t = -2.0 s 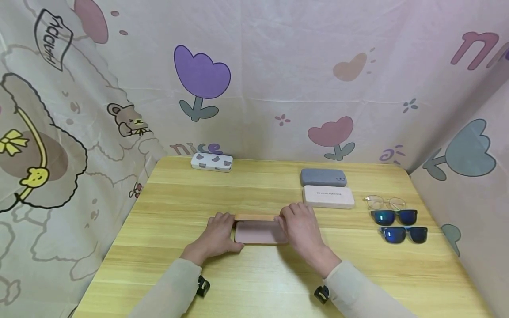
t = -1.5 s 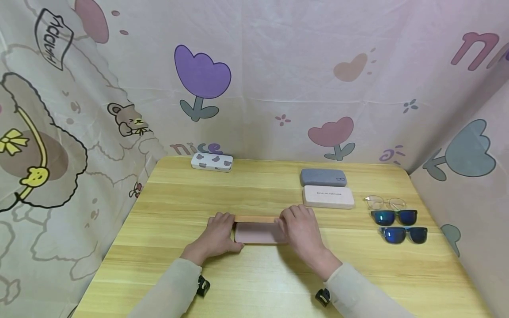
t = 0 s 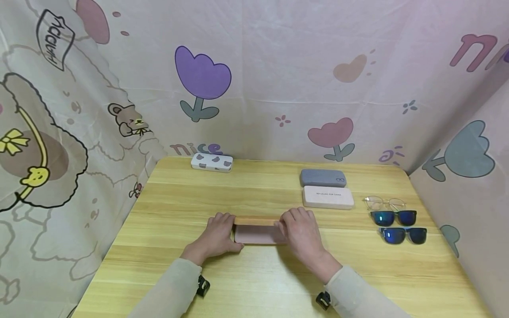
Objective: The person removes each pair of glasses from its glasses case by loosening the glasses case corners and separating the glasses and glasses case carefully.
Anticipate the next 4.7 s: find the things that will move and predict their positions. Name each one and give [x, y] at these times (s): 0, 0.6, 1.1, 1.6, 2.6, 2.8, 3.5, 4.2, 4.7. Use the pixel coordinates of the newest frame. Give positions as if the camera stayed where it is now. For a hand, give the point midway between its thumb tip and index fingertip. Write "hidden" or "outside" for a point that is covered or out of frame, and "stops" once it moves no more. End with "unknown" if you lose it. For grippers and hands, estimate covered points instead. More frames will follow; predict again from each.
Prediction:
orange glasses case: [261, 231] [261, 231] [261, 231] [261, 230] [263, 230] [263, 230] [268, 213] [273, 188] [277, 180]
left hand: [235, 235] [235, 235] [235, 235] [235, 236] [237, 238] [239, 245] [247, 226] [256, 198] [261, 189]
right hand: [274, 225] [275, 227] [274, 230] [274, 240] [271, 246] [271, 247] [275, 228] [279, 200] [283, 193]

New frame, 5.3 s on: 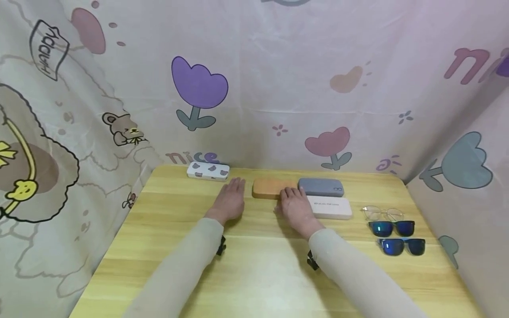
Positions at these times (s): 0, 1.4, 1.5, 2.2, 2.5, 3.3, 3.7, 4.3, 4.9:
white bear-patterned glasses case: [208, 171] [211, 180] [212, 183] [229, 207] [243, 222] [261, 247] [265, 255] stops
left hand: [236, 188] [205, 189] [207, 193] [227, 222] [242, 238] [235, 247] [239, 257] stops
right hand: [275, 201] [271, 203] [268, 204] [255, 222] [252, 233] [274, 254] [276, 264] [272, 260] [272, 259]

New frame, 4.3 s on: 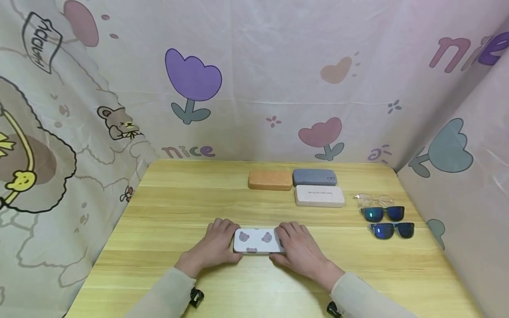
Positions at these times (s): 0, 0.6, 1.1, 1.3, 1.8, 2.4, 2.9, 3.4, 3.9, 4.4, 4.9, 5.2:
right hand: [268, 247] [268, 247] [268, 247] [267, 246] [267, 245] [267, 244] [267, 238] [269, 224] [273, 223] [273, 236] [257, 238] [258, 239]

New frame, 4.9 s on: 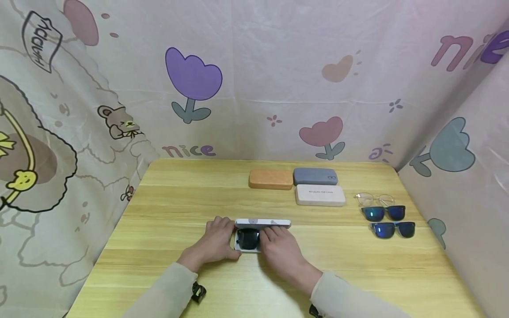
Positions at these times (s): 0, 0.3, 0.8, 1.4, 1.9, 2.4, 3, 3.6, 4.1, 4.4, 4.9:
black sunglasses: [261, 238] [260, 238] [260, 239] [265, 243] [287, 245] [320, 237] [359, 242] [385, 250] [402, 250] stops
right hand: [258, 238] [258, 239] [260, 240] [264, 242] [285, 243] [319, 236] [358, 240] [383, 242] [400, 241] [403, 240] [379, 228]

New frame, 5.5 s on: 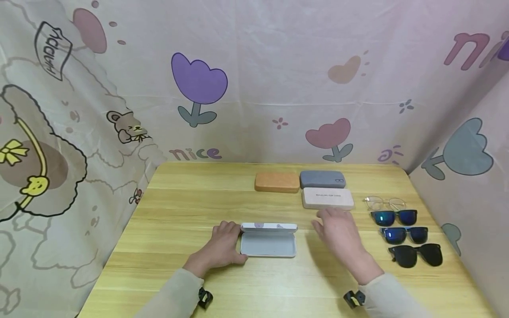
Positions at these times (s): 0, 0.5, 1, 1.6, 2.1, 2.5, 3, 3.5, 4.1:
right hand: [313, 222] [288, 226] [285, 231] [286, 235] [285, 237] [285, 239] [285, 240] stops

